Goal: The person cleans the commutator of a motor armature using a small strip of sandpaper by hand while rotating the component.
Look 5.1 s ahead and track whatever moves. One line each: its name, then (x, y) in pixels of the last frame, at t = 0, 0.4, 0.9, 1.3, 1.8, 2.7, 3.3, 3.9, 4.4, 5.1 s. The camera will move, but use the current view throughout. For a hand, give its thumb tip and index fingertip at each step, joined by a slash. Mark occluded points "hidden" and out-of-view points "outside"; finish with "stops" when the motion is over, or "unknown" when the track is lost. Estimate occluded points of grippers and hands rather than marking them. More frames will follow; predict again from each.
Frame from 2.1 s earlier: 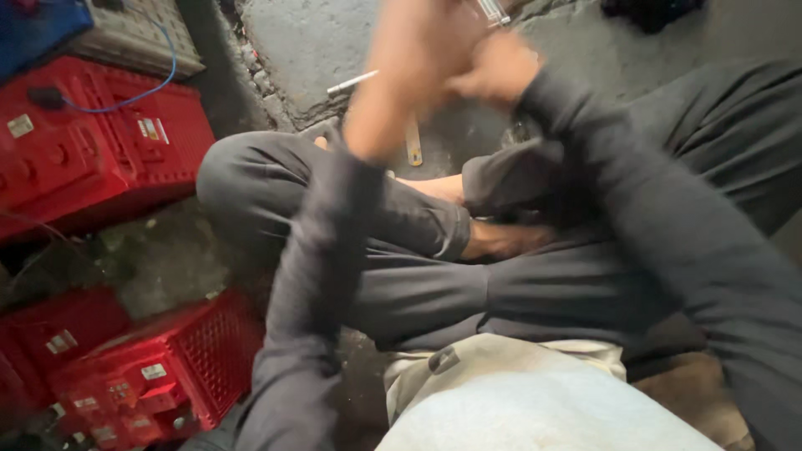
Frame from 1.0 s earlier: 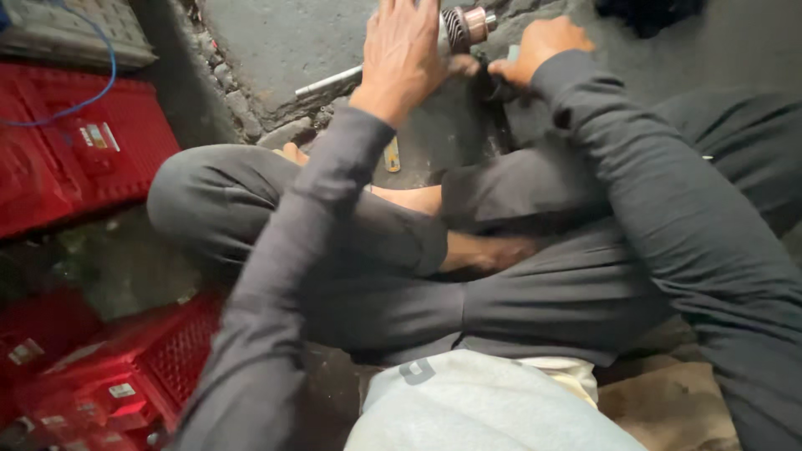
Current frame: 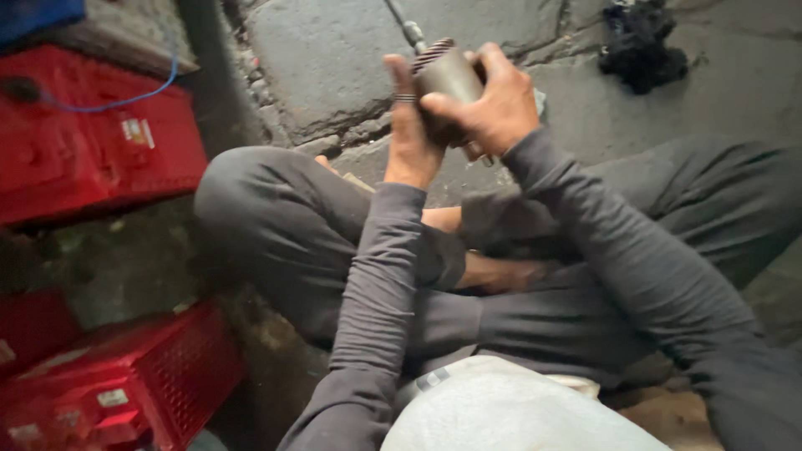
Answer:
metal motor armature with copper commutator: (451, 85) (412, 95) (406, 88) (402, 83) (411, 94) (421, 107) (428, 111) (456, 152) (473, 121) (472, 134)
small strip of sandpaper: (539, 101) (525, 100) (507, 72) (486, 133) (454, 164) (471, 166) (466, 179) (434, 264) hidden hidden
left hand: (388, 69)/(443, 64) (334, 74)/(418, 44) (325, 79)/(409, 35) (340, 77)/(401, 37) (354, 78)/(408, 43) (368, 92)/(429, 56) (380, 89)/(438, 61) (417, 127)/(481, 84) (457, 98)/(462, 59) (437, 102)/(487, 54)
right hand: (432, 104)/(469, 77) (510, 83)/(539, 88) (509, 87)/(507, 78) (498, 133)/(490, 111) (471, 164)/(458, 136) (465, 164)/(495, 141) (493, 145)/(478, 143) (472, 227)/(434, 227) (458, 190)/(459, 165) (460, 211)/(440, 195)

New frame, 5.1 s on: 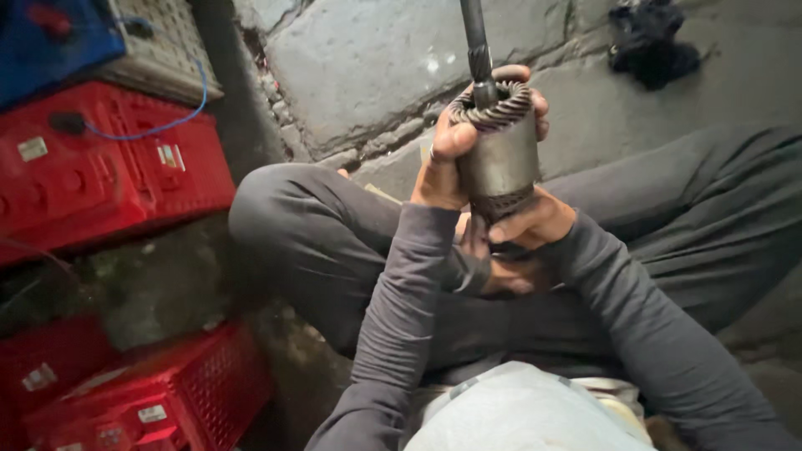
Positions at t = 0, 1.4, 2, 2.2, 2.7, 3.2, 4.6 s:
metal motor armature with copper commutator: (500, 153) (491, 143) (472, 142) (479, 151) (488, 149) (476, 138) (546, 218)
left hand: (464, 125)/(509, 72) (476, 110)/(495, 77) (446, 121)/(467, 73) (452, 128)/(482, 78) (458, 125)/(491, 78) (444, 106)/(474, 75) (557, 263)/(441, 60)
right hand: (488, 227)/(466, 211) (482, 210)/(473, 196) (471, 211)/(464, 193) (471, 218)/(458, 200) (477, 221)/(460, 192) (471, 217)/(457, 196) (498, 217)/(492, 188)

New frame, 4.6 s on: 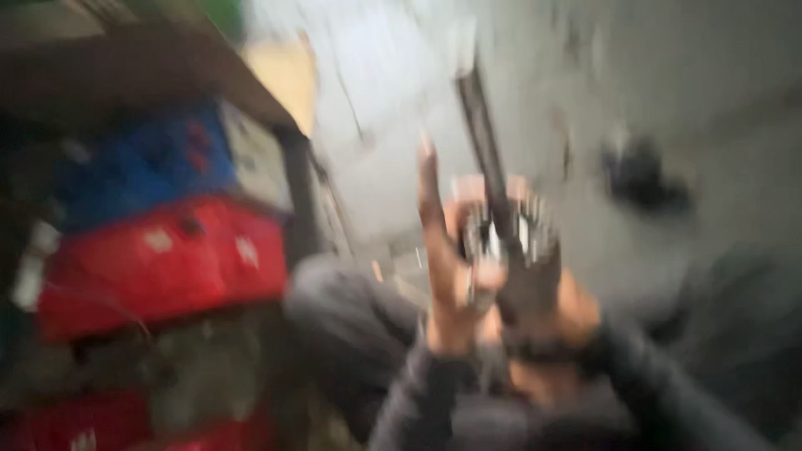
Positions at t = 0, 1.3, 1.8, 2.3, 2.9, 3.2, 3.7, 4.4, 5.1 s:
metal motor armature with copper commutator: (520, 257) (399, 274) (442, 242) (352, 277) (267, 310) (263, 263) (275, 288) (283, 278) (305, 298)
left hand: (498, 286)/(422, 141) (318, 235)/(387, 288) (304, 199)/(359, 227) (374, 266)/(373, 270) (246, 295)/(178, 287) (247, 235)/(222, 217) (271, 286)/(229, 268) (280, 267)/(262, 244) unknown
right hand: (487, 259)/(484, 235) (345, 203)/(370, 213) (321, 189)/(348, 210) (318, 314)/(329, 301) (339, 282)/(326, 264) (322, 246)/(321, 227) (344, 255)/(335, 242) (346, 273)/(342, 253) (362, 281)/(341, 256)

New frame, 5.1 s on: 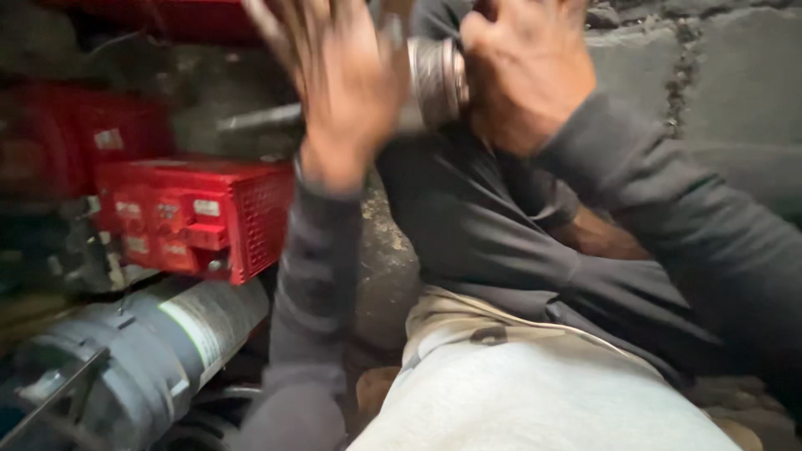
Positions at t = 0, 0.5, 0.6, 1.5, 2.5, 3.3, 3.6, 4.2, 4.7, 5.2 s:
metal motor armature with copper commutator: (401, 88) (411, 75) (418, 128) (448, 128) (436, 84) (450, 103) (447, 106) (451, 110) (449, 118) (453, 125)
small strip of sandpaper: hidden hidden hidden (627, 154) (613, 164) (574, 153) (571, 150) (546, 153) (531, 178) (535, 211)
right hand: (480, 104)/(475, 54) (495, 107)/(493, 68) (498, 126)/(492, 84) (583, 164)/(596, 141) (593, 167)/(601, 128) (611, 108)/(571, 123) (580, 146)/(586, 116) (525, 169)/(543, 124) (536, 161)/(542, 132) (536, 181)/(543, 159)

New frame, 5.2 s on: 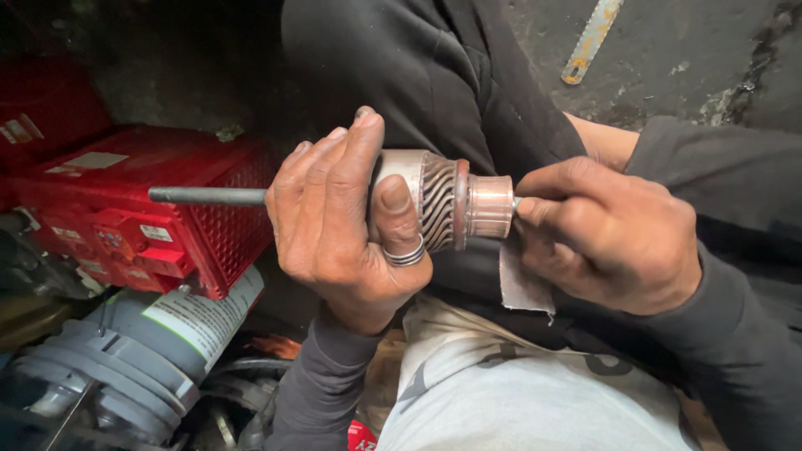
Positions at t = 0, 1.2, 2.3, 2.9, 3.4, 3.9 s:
metal motor armature with copper commutator: (393, 198) (390, 94) (413, 200) (373, 210) (346, 165) (348, 162)
small strip of sandpaper: (524, 276) (566, 168) (586, 230) (551, 244) (507, 225) (437, 242)
left hand: (393, 174)/(369, 118) (410, 64)/outside (544, 253)/(532, 247) (480, 242)/(429, 211) (353, 91)/(284, 11) (254, 128)/(183, 36)
right hand: (527, 228)/(535, 206) (529, 122)/(558, 105) (544, 188)/(572, 178) (528, 190)/(557, 184) (500, 176)/(506, 160) (415, 234)/(429, 230)

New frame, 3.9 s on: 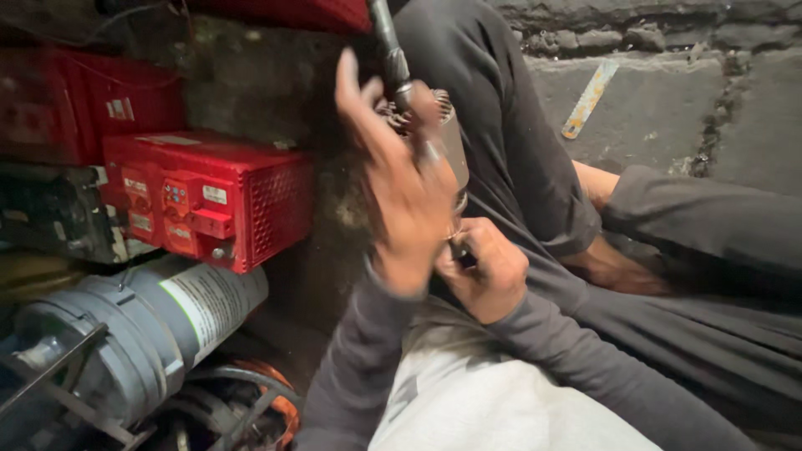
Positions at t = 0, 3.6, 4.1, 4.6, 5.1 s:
small strip of sandpaper: (461, 251) (698, 227) (672, 231) (642, 185) (593, 180)
left hand: (396, 107)/(345, 56) (482, 116)/(436, 44) (510, 156)/(444, 79) (510, 115)/(444, 51) (511, 113)/(443, 53)
right hand: (442, 244)/(457, 237) (683, 153)/(697, 142) (661, 161)/(683, 142) (619, 159)/(622, 136) (613, 159)/(604, 145)

